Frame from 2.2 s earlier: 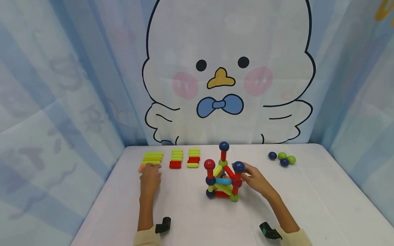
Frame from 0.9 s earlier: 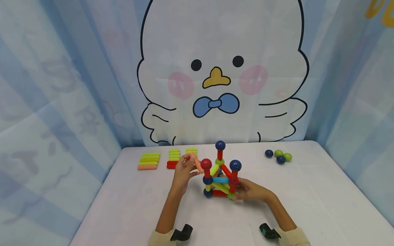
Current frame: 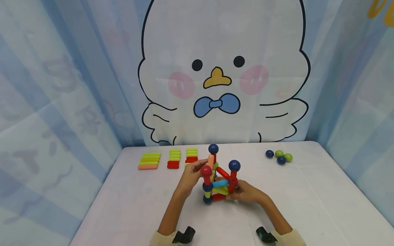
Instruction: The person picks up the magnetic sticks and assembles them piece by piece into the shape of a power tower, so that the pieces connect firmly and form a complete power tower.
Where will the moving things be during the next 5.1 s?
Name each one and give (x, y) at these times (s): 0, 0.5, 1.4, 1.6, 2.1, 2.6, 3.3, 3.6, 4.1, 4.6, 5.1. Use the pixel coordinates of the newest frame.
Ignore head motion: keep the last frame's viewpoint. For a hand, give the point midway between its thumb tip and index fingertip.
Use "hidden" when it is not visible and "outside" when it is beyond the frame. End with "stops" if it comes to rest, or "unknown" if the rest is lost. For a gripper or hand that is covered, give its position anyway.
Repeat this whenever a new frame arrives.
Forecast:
magnetic stick-and-ball tower: (219, 180) (218, 181) (218, 185) (218, 185) (219, 180) (219, 180) (218, 180) (216, 182) (212, 185) stops
long pink magnetic stick: (211, 163) (210, 164) (207, 169) (208, 169) (212, 172) (212, 172) (211, 172) (211, 177) (209, 183) stops
long pink magnetic stick: (148, 167) (148, 167) (148, 167) (148, 167) (148, 167) (149, 166) (152, 169) (175, 158) (202, 163) (207, 166) (210, 168)
left hand: (210, 163) (209, 157) (210, 159) (209, 158) (174, 160) (152, 169) (156, 168) (178, 156) (202, 164) (208, 165) (210, 166)
right hand: (227, 190) (226, 191) (225, 192) (227, 191) (231, 182) (224, 184) (224, 187) (220, 190) (218, 196) stops

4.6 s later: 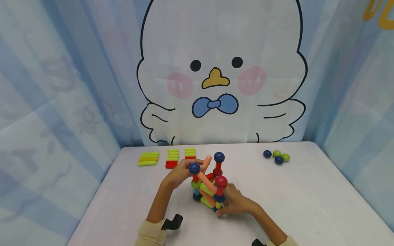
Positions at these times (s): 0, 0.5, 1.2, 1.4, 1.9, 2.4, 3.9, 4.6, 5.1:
magnetic stick-and-ball tower: (210, 184) (210, 185) (211, 185) (213, 187) (213, 193) (210, 196) (209, 192) (209, 191) (210, 188)
long pink magnetic stick: (207, 182) (207, 183) (210, 184) (213, 187) (217, 192) (220, 187) (219, 183) (217, 181) (217, 177)
long pink magnetic stick: (205, 165) (208, 167) (209, 169) (209, 171) (203, 178) (206, 192) (207, 191) (207, 190) (209, 187)
long lime magnetic stick: (147, 163) (147, 163) (147, 163) (146, 163) (147, 167) (169, 165) (207, 175) (204, 175) (204, 173)
left hand: (206, 165) (208, 166) (183, 159) (160, 161) (149, 166) (171, 164) (210, 170) (215, 163) (193, 159)
right hand: (216, 196) (216, 196) (215, 198) (217, 199) (218, 200) (220, 193) (215, 204) (215, 203) (218, 200)

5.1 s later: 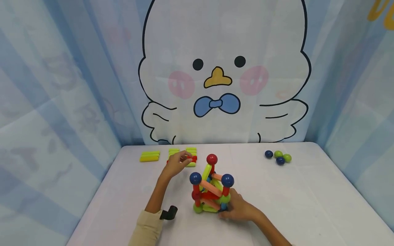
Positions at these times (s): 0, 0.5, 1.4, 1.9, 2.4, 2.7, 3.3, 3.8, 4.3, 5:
magnetic stick-and-ball tower: (211, 188) (211, 188) (215, 182) (216, 180) (216, 180) (216, 180) (219, 178) stops
long pink magnetic stick: (218, 177) (218, 177) (221, 171) (222, 170) (222, 171) (222, 170) (225, 169) stops
long pink magnetic stick: (211, 188) (211, 188) (214, 182) (215, 180) (215, 180) (215, 180) (218, 179) stops
long lime magnetic stick: (206, 173) (206, 173) (210, 168) (212, 166) (212, 167) (212, 167) (215, 165) stops
short lime magnetic stick: (190, 165) (190, 165) (198, 152) (206, 156) (210, 160) (211, 161) (213, 160) (215, 158) stops
short red magnetic stick: (171, 166) (171, 166) (171, 166) (171, 166) (171, 166) (171, 166) (173, 168) (174, 169) (192, 155) (210, 156)
left hand: (195, 158) (191, 167) (200, 149) (205, 154) (209, 156) (209, 158) (182, 158) (177, 170) (195, 154) (213, 156)
right hand: (220, 200) (214, 196) (217, 190) (218, 189) (218, 189) (218, 188) (220, 188) stops

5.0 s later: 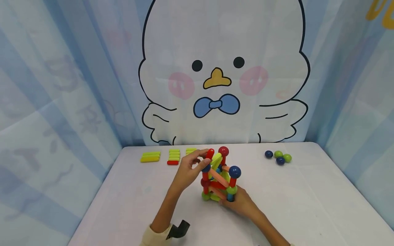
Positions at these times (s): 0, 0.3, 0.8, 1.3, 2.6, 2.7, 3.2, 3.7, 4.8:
magnetic stick-and-ball tower: (220, 178) (221, 177) (221, 178) (221, 178) (223, 178) (223, 178) (228, 181) (228, 190) (228, 189)
long pink magnetic stick: (219, 178) (220, 180) (221, 180) hidden hidden hidden (231, 180) (236, 194) hidden
long lime magnetic stick: (216, 165) hidden hidden hidden hidden hidden hidden (220, 188) (221, 184)
short lime magnetic stick: (216, 158) (218, 156) (216, 158) (218, 157) hidden hidden (221, 162) (222, 176) (222, 175)
short red magnetic stick: (209, 156) (218, 163) (220, 169) (220, 169) (225, 171) (225, 171) (231, 169) (237, 178) (238, 176)
short red magnetic stick: (190, 162) (190, 162) (190, 162) (190, 162) (190, 162) (190, 162) (190, 162) (191, 163) (205, 155)
left hand: (212, 156) (219, 164) (222, 170) (223, 169) (238, 171) (236, 170) (196, 158) (192, 168) (207, 154)
right hand: (220, 186) (219, 185) (221, 187) (221, 189) (224, 192) (224, 191) (230, 191) (236, 196) (235, 195)

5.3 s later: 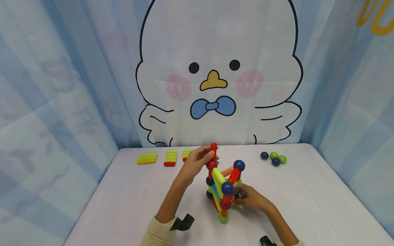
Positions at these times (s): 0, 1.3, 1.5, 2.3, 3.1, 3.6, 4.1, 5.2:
magnetic stick-and-ball tower: (225, 189) (225, 190) (225, 190) (224, 189) (224, 184) (224, 184) (224, 184) (225, 179)
short lime magnetic stick: (219, 176) (219, 177) (219, 177) (217, 175) (215, 169) (215, 169) (214, 169) (216, 164)
short red magnetic stick: (213, 151) (226, 166) (226, 166) (225, 166) (226, 162) (226, 162) (226, 162) (228, 159)
short red magnetic stick: (169, 164) (169, 164) (169, 164) (169, 164) (182, 163) (209, 146) (212, 147) (216, 143)
left hand: (216, 150) (227, 162) (227, 160) (192, 158) (186, 163) (211, 147) (215, 147) (173, 160)

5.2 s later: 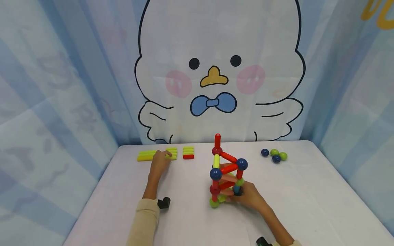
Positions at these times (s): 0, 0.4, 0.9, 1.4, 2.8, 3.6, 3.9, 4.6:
short red magnetic stick: (217, 141) (225, 137) stops
short lime magnetic stick: (171, 158) (174, 161) (215, 144) (245, 150) stops
short lime magnetic stick: (173, 154) (173, 154) (173, 154) (173, 154) (174, 155) (175, 159) (182, 146) (214, 154)
left hand: (173, 157) (177, 160) (218, 147) (245, 152) (177, 154) (174, 160) (183, 148) (217, 158)

